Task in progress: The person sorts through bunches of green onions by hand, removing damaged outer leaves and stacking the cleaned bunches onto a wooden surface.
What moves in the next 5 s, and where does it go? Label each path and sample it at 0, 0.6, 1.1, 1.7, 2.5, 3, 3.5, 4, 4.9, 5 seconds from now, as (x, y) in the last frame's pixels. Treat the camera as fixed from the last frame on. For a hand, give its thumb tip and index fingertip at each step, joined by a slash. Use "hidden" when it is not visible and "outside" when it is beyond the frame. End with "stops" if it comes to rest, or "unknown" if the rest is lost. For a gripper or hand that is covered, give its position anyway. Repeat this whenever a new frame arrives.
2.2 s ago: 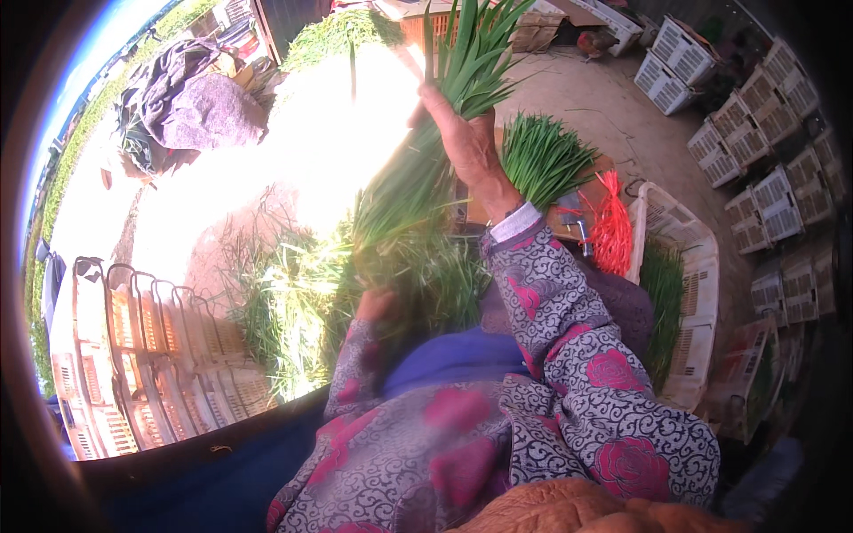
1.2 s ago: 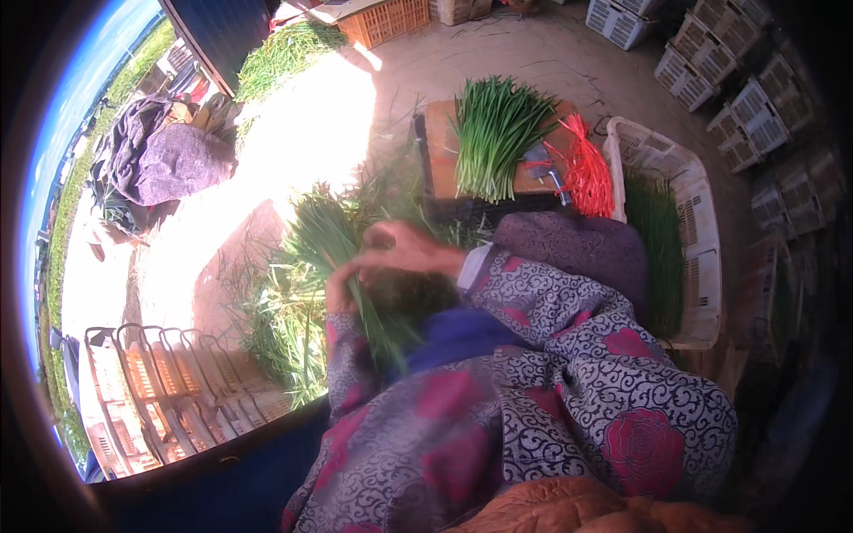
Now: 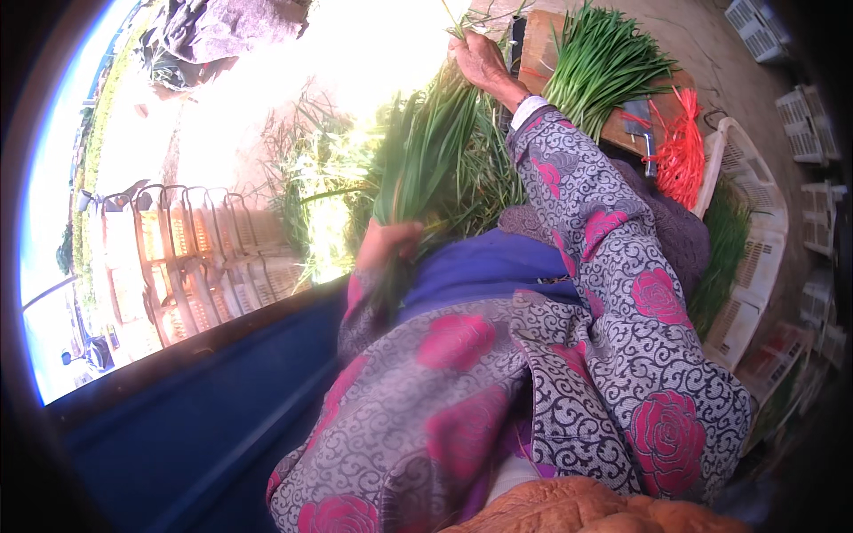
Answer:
bunch of green onions: (416, 173) (379, 183) (382, 178) (383, 177) (390, 178) (395, 177) (401, 173) (404, 175) (388, 158) (379, 141)
left hand: (418, 225)/(414, 214) (392, 222)/(394, 208) (390, 218)/(394, 208) (402, 221)/(400, 193) (414, 217)/(401, 192) (415, 220)/(399, 189) (420, 225)/(412, 193) (423, 224)/(420, 202) (404, 187)/(398, 163) (393, 178)/(388, 156)
right hand: (451, 35)/(454, 41) (517, 8)/(508, 18) (418, 105)/(433, 112) (426, 122)/(426, 109) (415, 113)/(428, 105) (431, 123)/(441, 111) (418, 104)/(441, 96) (439, 95)/(455, 95) (482, 168)/(481, 152) (444, 152)/(449, 142)

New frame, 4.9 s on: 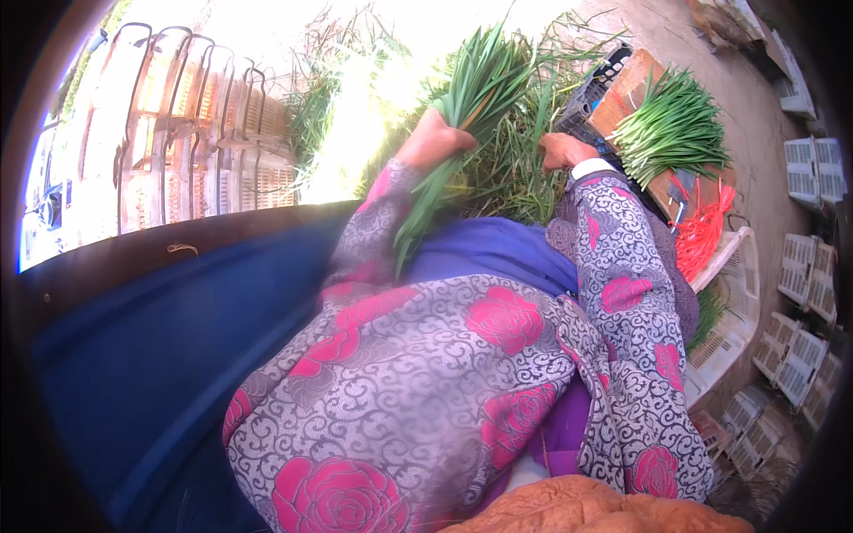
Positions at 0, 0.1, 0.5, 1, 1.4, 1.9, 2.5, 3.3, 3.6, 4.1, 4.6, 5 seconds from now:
bunch of green onions: (469, 107) (471, 86) (508, 98) (523, 100) (495, 102) (496, 105) (468, 110) (454, 113) (445, 110) (485, 108) (507, 114) (499, 109)
left hand: (473, 142)/(474, 116) (469, 128)/(469, 105) (483, 144)/(482, 117) (476, 90)/(465, 88) (506, 143)/(514, 132) (495, 165)/(508, 133) (471, 161)/(477, 144) (455, 155)/(455, 156) (449, 149)/(446, 157) (472, 143)/(475, 130) (500, 161)/(516, 150) (500, 170)/(504, 159)
right hand: (536, 160)/(537, 145) (522, 129)/(522, 123) (499, 106)/(479, 105) (511, 98)/(494, 95) (519, 134)/(519, 120) (546, 63)/(551, 49) (639, 17)/(642, 31) (539, 59)/(538, 60) (586, 48)/(580, 51) (519, 81)/(515, 68) (529, 100)/(519, 84) (547, 56)/(556, 46)

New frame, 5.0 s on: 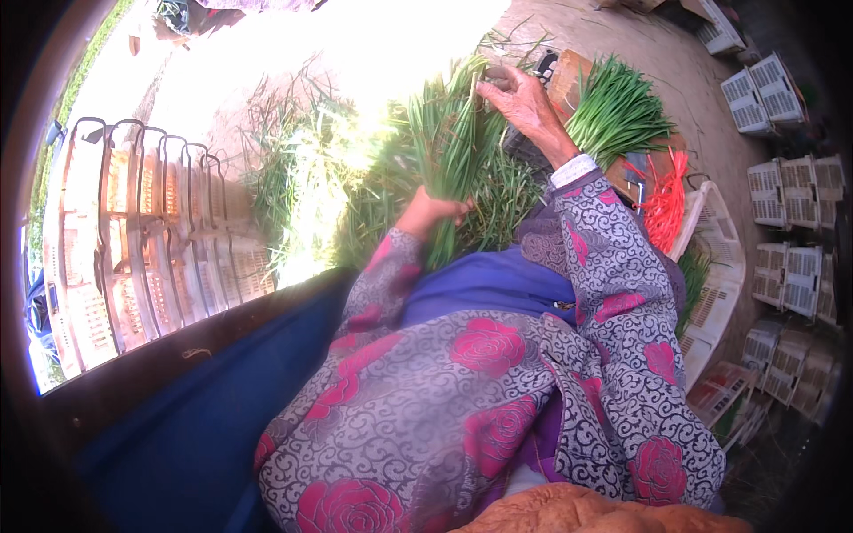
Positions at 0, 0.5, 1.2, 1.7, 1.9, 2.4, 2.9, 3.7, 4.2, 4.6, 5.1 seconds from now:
bunch of green onions: (449, 149) (429, 151) (436, 156) (419, 158) (431, 151) (432, 156) (429, 163) (430, 163) (442, 160) (440, 164) (449, 163)
left hand: (464, 208)/(465, 195) (451, 201)/(449, 182) (449, 198)/(450, 184) (442, 196)/(440, 183) (446, 200)/(446, 185) (437, 209)/(439, 190) (446, 204)/(445, 192) (447, 209)/(445, 188) stops
right hand: (483, 86)/(489, 73) (549, 52)/(536, 50) (480, 115)/(487, 120) (544, 64)/(535, 62) (475, 109)/(483, 107) (466, 124)/(470, 128) (503, 117)/(502, 107) (532, 59)/(517, 67) (475, 109)/(488, 107) (490, 109)/(496, 109) (593, 52)/(587, 47)

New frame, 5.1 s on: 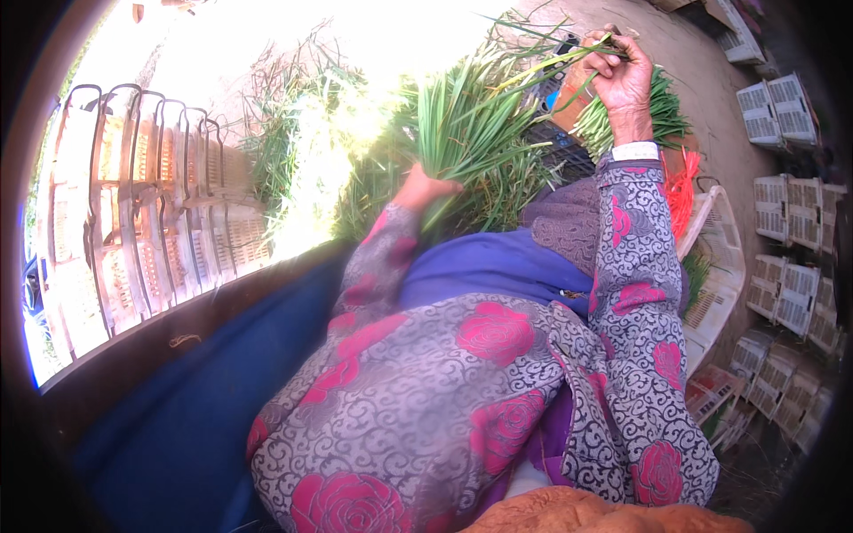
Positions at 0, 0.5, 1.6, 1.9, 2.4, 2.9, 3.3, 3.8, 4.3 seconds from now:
bunch of green onions: (456, 140) (433, 140) (441, 134) (438, 138) (453, 139) (429, 135) (423, 136) (427, 136) (414, 149)
left hand: (455, 188)/(453, 166) (446, 181)/(444, 165) (458, 183)/(455, 161) (455, 183)/(452, 162) (462, 190)/(462, 161) (442, 173)/(440, 157) (443, 163)/(440, 149) (437, 179)/(436, 167) (417, 157)/(432, 144)
right hand: (614, 38)/(608, 31) (468, 83)/(489, 86) (473, 85)/(481, 86) (501, 104)/(507, 114) (509, 98)/(509, 107) (644, 56)/(633, 63) (477, 121)/(490, 97) (484, 221)/(485, 226) (508, 186)/(509, 163)

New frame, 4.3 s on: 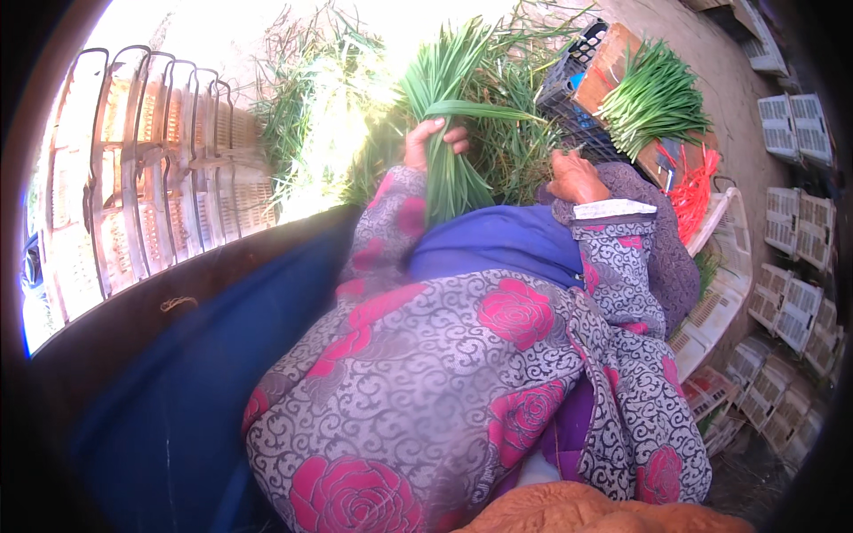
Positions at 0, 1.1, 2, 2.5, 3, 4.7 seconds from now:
bunch of green onions: (440, 113) (444, 113) (452, 111) (443, 112) (424, 103) (462, 84)
left hand: (442, 121)/(459, 109) (443, 140)/(458, 133) (449, 149)/(470, 144) (443, 138)/(464, 134) (423, 124)/(442, 111) (478, 123)/(461, 89)
right hand: (533, 162)/(536, 138) (626, 42)/(620, 38) (524, 57)/(521, 40) (574, 74)/(573, 72) (537, 121)/(530, 92) (476, 101)/(463, 95)

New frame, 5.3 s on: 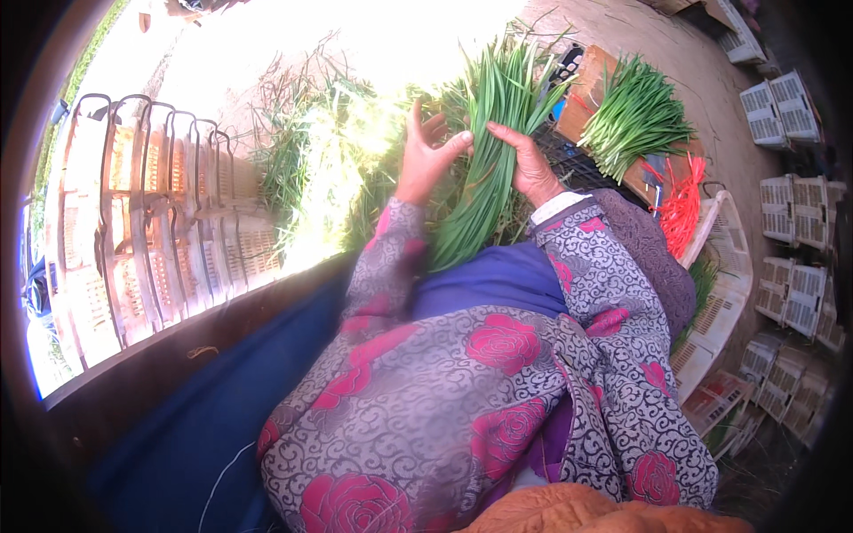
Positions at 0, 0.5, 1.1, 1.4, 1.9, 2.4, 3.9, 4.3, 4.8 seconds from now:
bunch of green onions: (496, 140) (473, 151) (471, 165) (464, 159) (442, 146) (460, 154) (456, 153) (470, 150) (475, 154)
left hand: (470, 135)/(418, 105) (492, 184)/(500, 164) (460, 161)/(496, 150) (447, 146)/(487, 143) (451, 158)/(463, 155) (473, 166)/(483, 165) (471, 178)/(473, 159) (488, 184)/(489, 169) (495, 185)/(493, 170)
right hand: (493, 125)/(477, 120) (515, 156)/(538, 161) (476, 131)/(476, 135) (485, 145)/(478, 143) (554, 118)/(544, 100) (574, 78)/(571, 70) (594, 85)/(584, 87) (485, 99)/(494, 82) (494, 111)/(498, 93)

